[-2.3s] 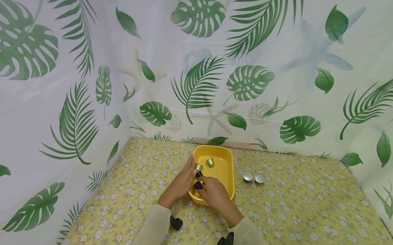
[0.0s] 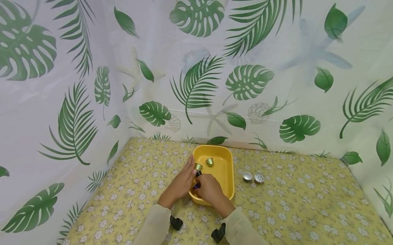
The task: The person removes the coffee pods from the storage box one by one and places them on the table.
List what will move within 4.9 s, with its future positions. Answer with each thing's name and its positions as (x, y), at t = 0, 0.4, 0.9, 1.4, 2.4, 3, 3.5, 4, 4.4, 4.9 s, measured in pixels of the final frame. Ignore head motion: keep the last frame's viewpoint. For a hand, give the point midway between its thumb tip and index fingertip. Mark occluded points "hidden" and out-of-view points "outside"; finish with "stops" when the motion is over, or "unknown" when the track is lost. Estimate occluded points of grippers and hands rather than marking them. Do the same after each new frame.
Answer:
purple coffee pod: (198, 185) (198, 184) (200, 184) (204, 184) (209, 183) (217, 185) (223, 185) (228, 186) (236, 186) (247, 185)
right hand: (201, 183) (202, 181) (203, 177) (205, 177) (212, 178) (219, 179) (225, 180) (229, 181) (238, 181) (247, 180)

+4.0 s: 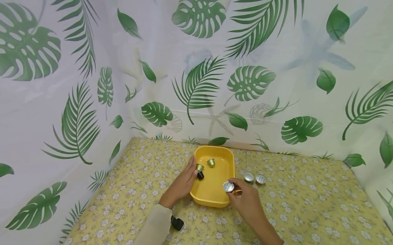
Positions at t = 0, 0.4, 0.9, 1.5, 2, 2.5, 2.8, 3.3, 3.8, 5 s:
purple coffee pod: (229, 187) (237, 187) (248, 186) (260, 186) (268, 184) (274, 184) stops
right hand: (230, 181) (239, 181) (249, 181) (259, 180) (267, 178) (271, 178) stops

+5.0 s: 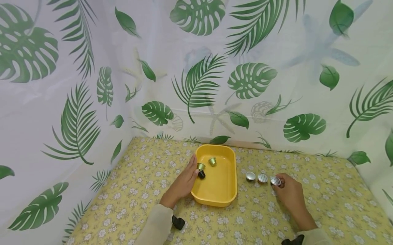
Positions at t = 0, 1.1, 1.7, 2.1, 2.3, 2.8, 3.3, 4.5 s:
right hand: (274, 176) (276, 177) (280, 180) (280, 181) (281, 181) (277, 174) (269, 172) (245, 169)

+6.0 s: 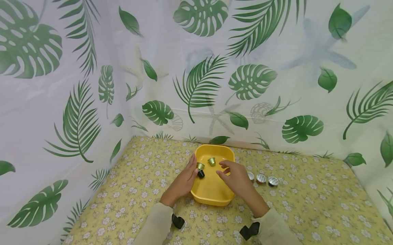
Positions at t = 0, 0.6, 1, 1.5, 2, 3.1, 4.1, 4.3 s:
right hand: (222, 164) (214, 164) (210, 163) (208, 163) (205, 163) (204, 169) (205, 172) (206, 173)

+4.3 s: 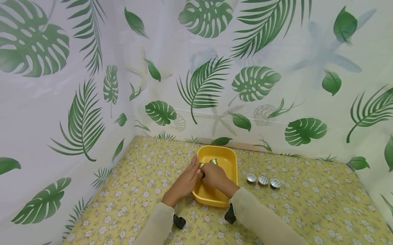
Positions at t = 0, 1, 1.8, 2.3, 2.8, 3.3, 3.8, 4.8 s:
black coffee pod: (203, 175) (209, 176) (216, 178) (221, 180) (227, 180) (233, 183) (241, 184) (253, 188)
right hand: (208, 174) (211, 173) (218, 174) (223, 175) (228, 176) (234, 177) (241, 178) (253, 182)

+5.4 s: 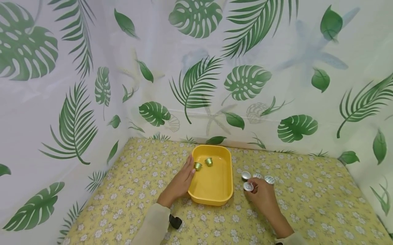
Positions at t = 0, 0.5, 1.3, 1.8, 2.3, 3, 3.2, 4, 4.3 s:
right hand: (248, 182) (247, 181) (247, 181) (250, 181) (253, 178) (236, 172) (231, 170) (220, 159) (218, 157)

